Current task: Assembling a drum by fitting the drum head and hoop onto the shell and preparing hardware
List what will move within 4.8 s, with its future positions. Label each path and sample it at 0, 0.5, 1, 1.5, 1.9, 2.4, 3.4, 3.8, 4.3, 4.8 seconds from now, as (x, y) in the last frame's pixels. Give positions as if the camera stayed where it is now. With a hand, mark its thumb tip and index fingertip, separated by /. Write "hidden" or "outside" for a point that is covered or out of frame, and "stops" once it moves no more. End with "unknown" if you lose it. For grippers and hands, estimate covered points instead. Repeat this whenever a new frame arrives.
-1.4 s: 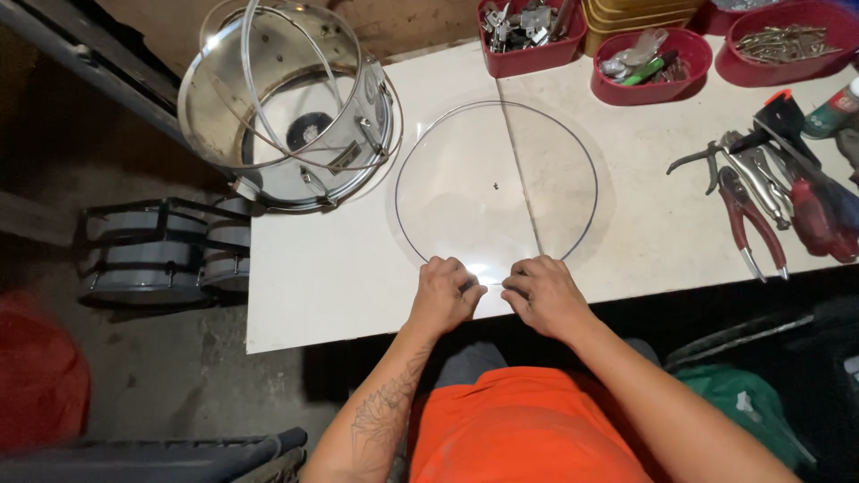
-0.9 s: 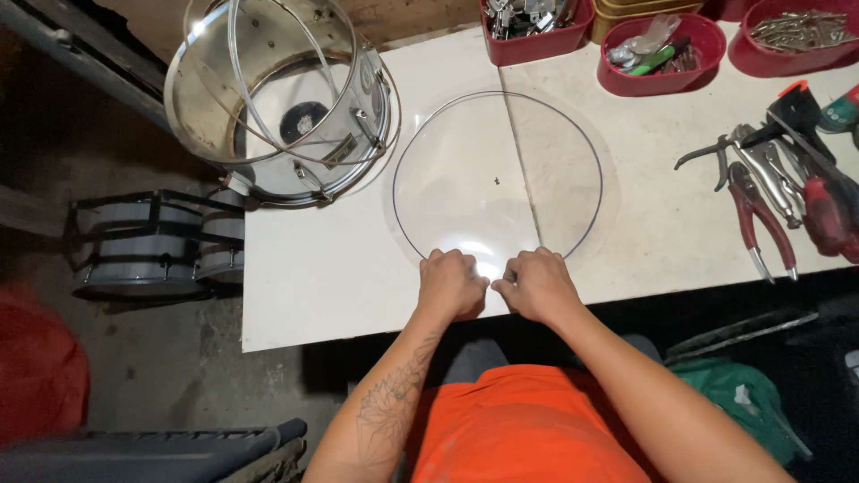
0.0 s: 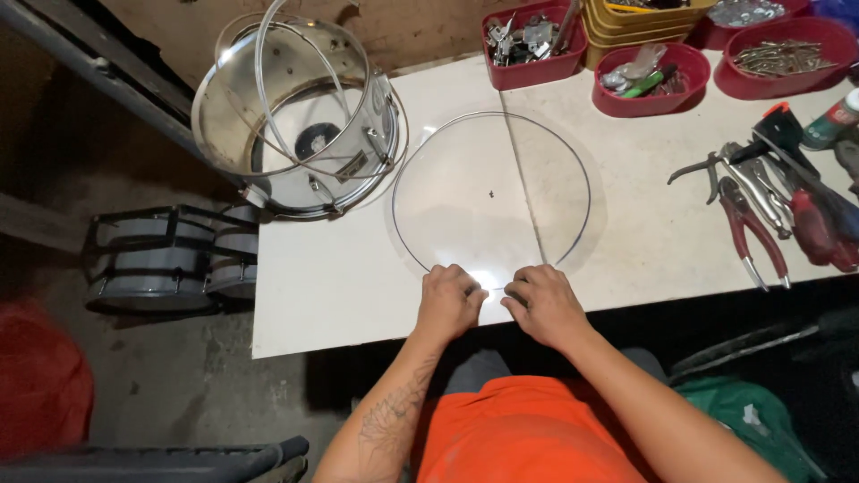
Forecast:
left hand: (482, 294)/(476, 294) (483, 286)/(473, 285) (469, 289)/(460, 287) (482, 294)/(473, 294) (482, 286)/(472, 289) (480, 289)/(474, 286) (480, 290)/(471, 290) (478, 290)/(471, 288) (486, 297)/(480, 296) (483, 289)/(472, 295)
right hand: (508, 302)/(508, 292) (498, 286)/(510, 289) (498, 303)/(500, 296) (504, 302)/(505, 293) (498, 289)/(506, 288) (496, 289)/(503, 290) (498, 292)/(507, 294) (497, 290)/(504, 287) (504, 300)/(507, 294) (500, 289)/(515, 290)

